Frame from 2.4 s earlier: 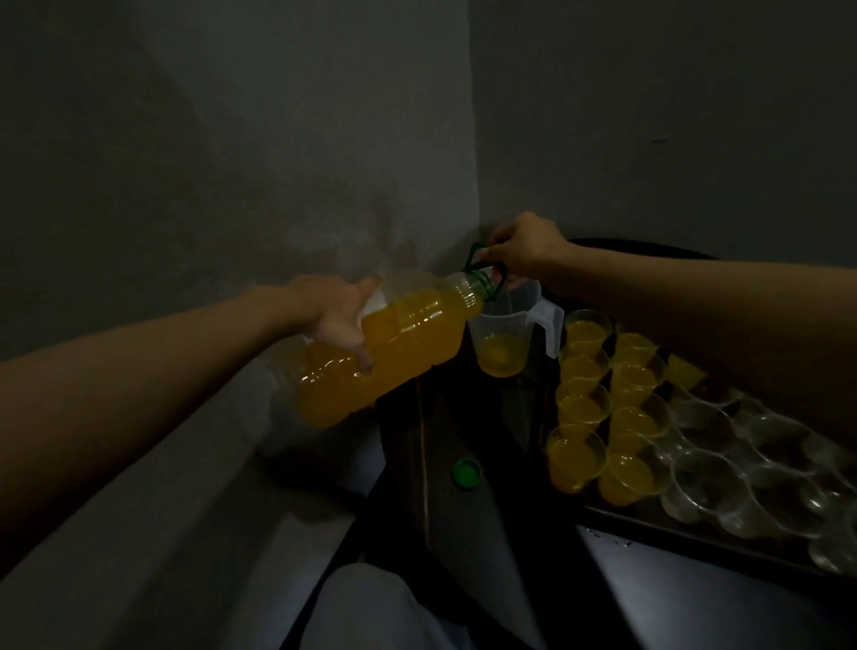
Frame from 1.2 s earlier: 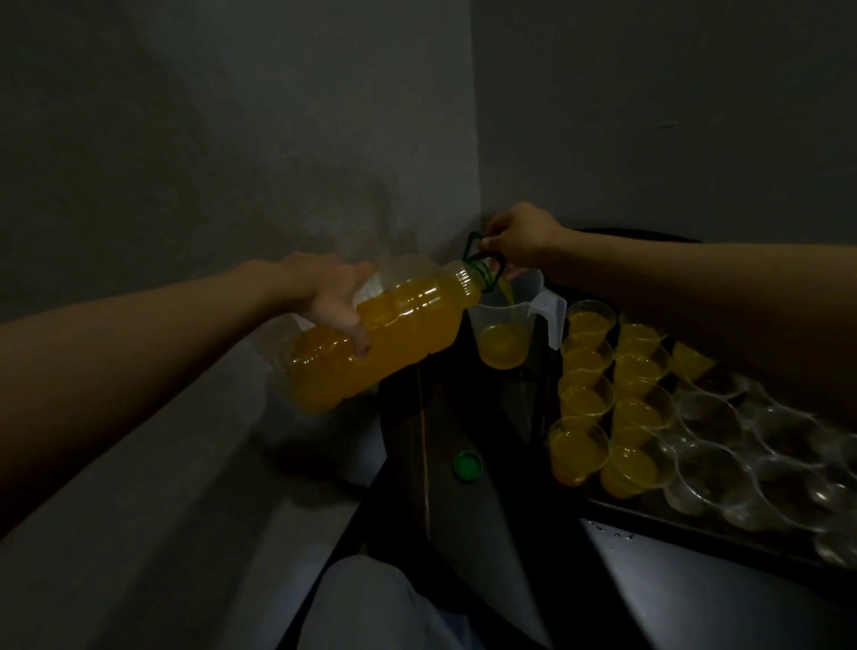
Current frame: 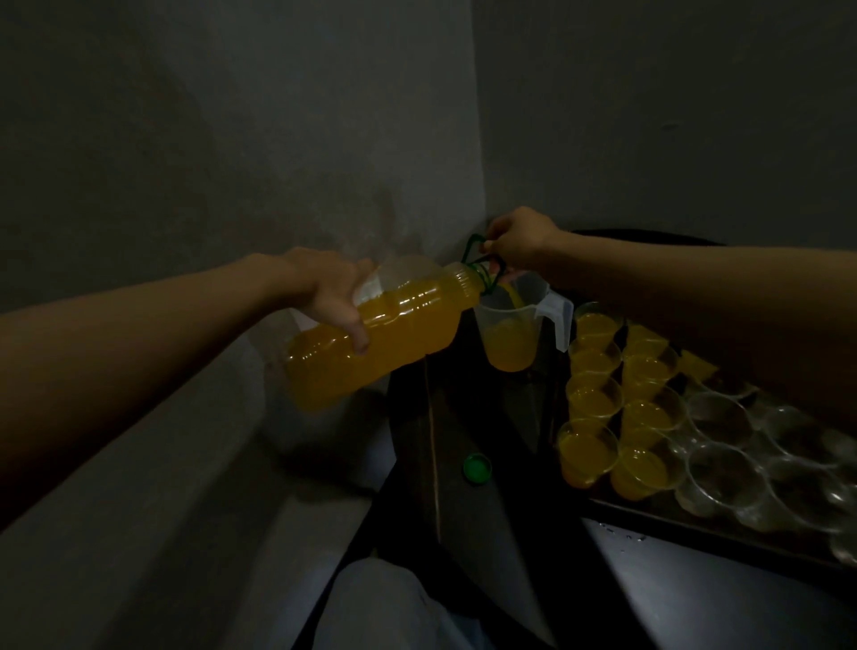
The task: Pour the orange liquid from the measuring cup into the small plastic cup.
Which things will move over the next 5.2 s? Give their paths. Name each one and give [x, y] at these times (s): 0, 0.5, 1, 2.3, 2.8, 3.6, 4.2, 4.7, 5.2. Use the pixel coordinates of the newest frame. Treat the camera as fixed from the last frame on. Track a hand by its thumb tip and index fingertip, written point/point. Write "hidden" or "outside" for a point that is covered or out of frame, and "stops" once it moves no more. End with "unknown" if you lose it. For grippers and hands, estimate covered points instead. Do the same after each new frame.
large clear plastic bottle with green handle: [372, 330] [371, 330] [373, 330] [372, 323] [366, 318] stops
left hand: [367, 351]/[375, 266] [366, 351]/[375, 267] [367, 352]/[375, 266] [372, 340]/[373, 265] [366, 339]/[372, 256] stops

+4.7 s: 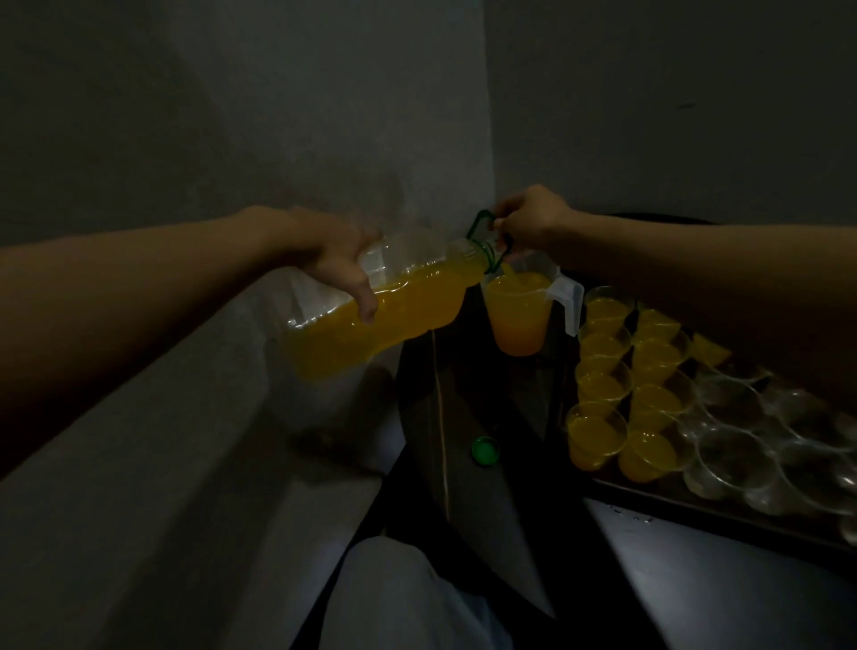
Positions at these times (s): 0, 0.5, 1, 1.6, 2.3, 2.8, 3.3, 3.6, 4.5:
large clear plastic bottle with green handle: [374, 300] [377, 299] [408, 327] [444, 327] [446, 334] [445, 327] stops
left hand: [374, 320]/[379, 234] [375, 318]/[376, 237] [408, 358]/[390, 262] [464, 375]/[396, 295] [495, 382]/[393, 332] [502, 389]/[408, 328] [585, 379]/[535, 288] [576, 328]/[509, 261] [567, 316]/[512, 261]
right hand: [500, 219]/[494, 228] [505, 214]/[498, 225] [508, 207]/[500, 216] [460, 193]/[454, 203] [431, 271]/[428, 269] [471, 238]/[480, 233] [547, 231]/[549, 195] [552, 259]/[565, 207] [527, 294]/[548, 306]

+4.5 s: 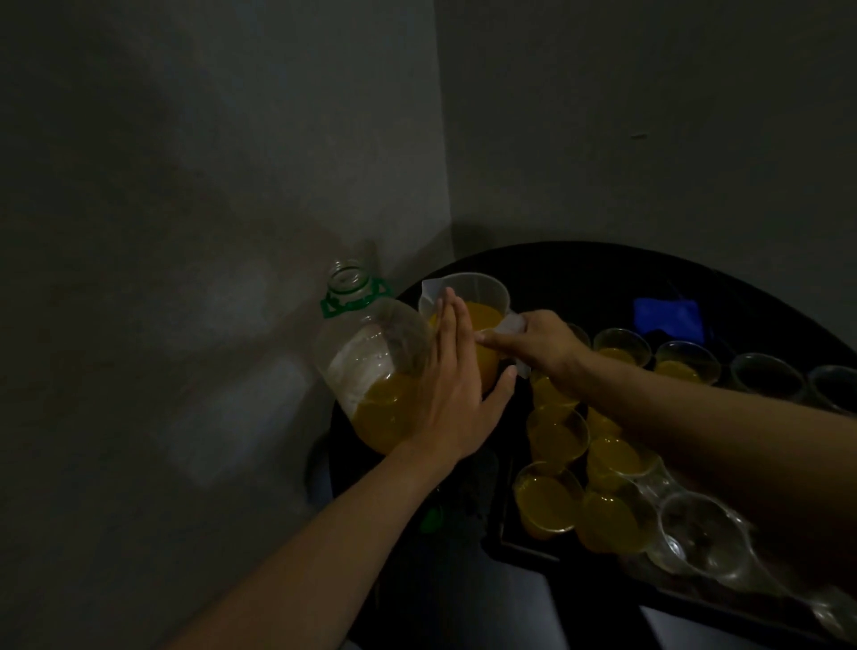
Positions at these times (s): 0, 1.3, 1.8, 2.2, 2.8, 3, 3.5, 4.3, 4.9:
translucent plastic measuring cup: [469, 330] [496, 263] [631, 277] [789, 321] outside outside outside outside outside
left hand: [515, 363]/[454, 297] [506, 295]/[429, 265] [639, 349]/[614, 267] [831, 431]/[775, 314] outside outside outside outside outside
right hand: [472, 334]/[497, 345] [529, 236]/[554, 259] [741, 204]/[701, 246] outside outside outside outside outside outside

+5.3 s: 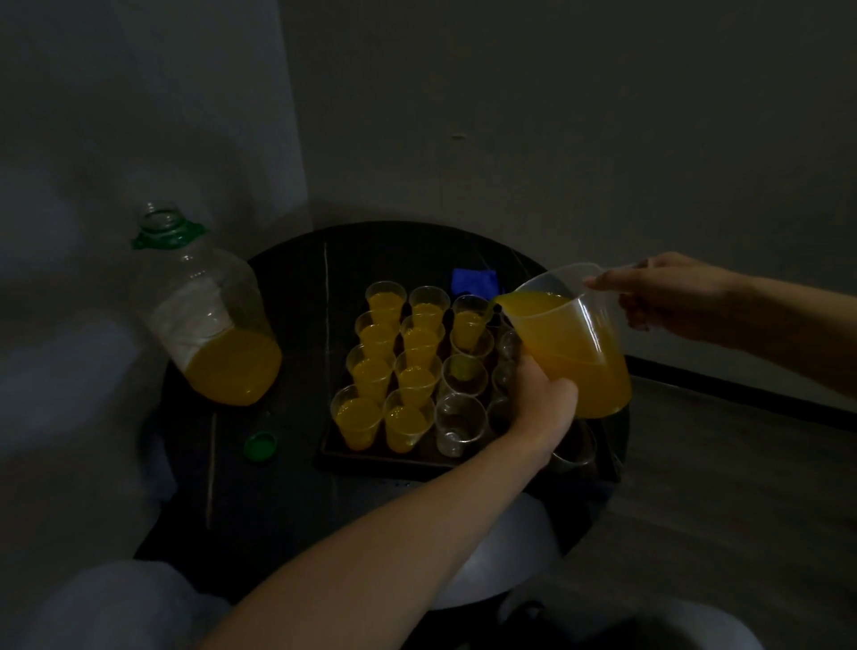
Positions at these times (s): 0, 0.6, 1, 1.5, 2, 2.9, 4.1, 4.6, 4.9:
translucent plastic measuring cup: [569, 340] [571, 338] [570, 338] [568, 337] [572, 339] [574, 339] [568, 356] [574, 359] [577, 360]
left hand: [569, 401]/[561, 355] [574, 400]/[563, 352] [574, 401]/[558, 354] [570, 398]/[558, 350] [572, 399]/[555, 350] [575, 402]/[563, 351] [580, 422]/[532, 350] [588, 432]/[544, 360] [599, 436]/[555, 368]
right hand: [584, 280]/[589, 298] [585, 280]/[590, 297] [582, 276]/[586, 295] [578, 276]/[590, 299] [579, 278]/[590, 296] [579, 279]/[590, 297] [578, 297]/[580, 311] [583, 300]/[581, 310] [587, 299]/[588, 308]

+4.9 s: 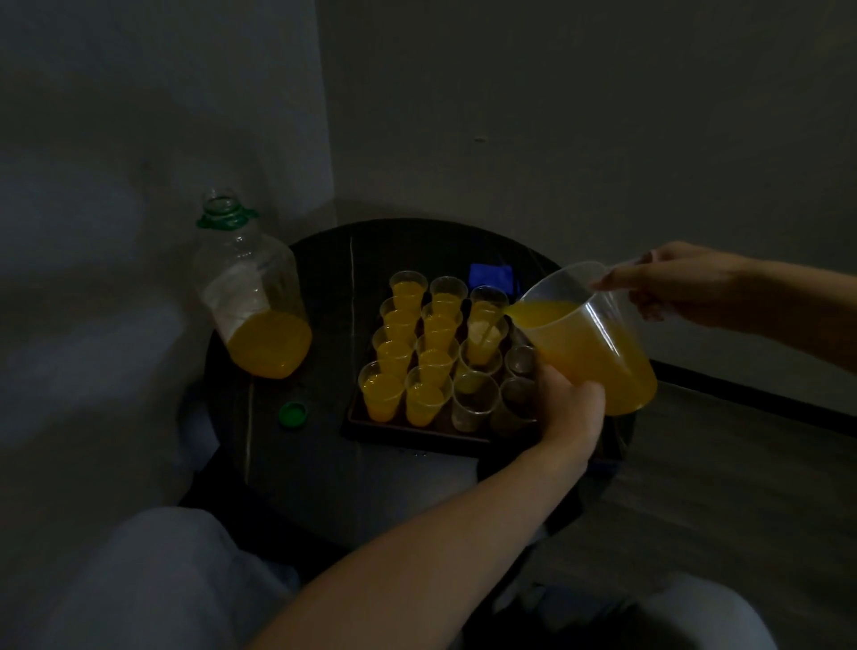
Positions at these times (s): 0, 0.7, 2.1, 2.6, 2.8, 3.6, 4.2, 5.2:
translucent plastic measuring cup: [585, 338] [591, 340] [591, 341] [582, 335] [578, 341] [583, 366] [586, 371] [595, 367]
left hand: [603, 405]/[565, 348] [609, 405]/[572, 352] [612, 408]/[568, 346] [599, 398]/[549, 334] [602, 406]/[539, 336] [613, 442]/[549, 370] [617, 449]/[556, 382] [629, 447]/[579, 387]
right hand: [595, 280]/[596, 291] [600, 284]/[604, 296] [599, 286]/[609, 304] [597, 282]/[594, 295] [596, 285]/[593, 296] [590, 312]/[589, 328] [589, 319]/[598, 340] [597, 319]/[608, 334]

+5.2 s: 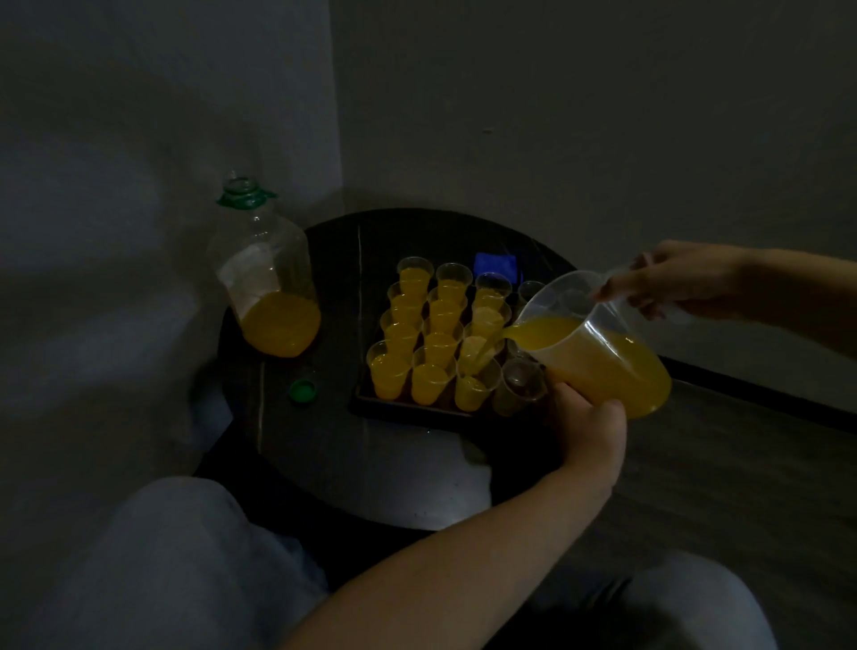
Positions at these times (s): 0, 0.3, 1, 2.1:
translucent plastic measuring cup: [593, 344] [595, 343] [596, 348] [603, 284]
left hand: [623, 420]/[578, 366] [624, 418]/[577, 361] [625, 422]/[581, 367] [603, 342]/[589, 295]
right hand: [596, 297]/[606, 311] [595, 294]/[605, 307] [601, 300]/[605, 315] [632, 232]/[629, 250]

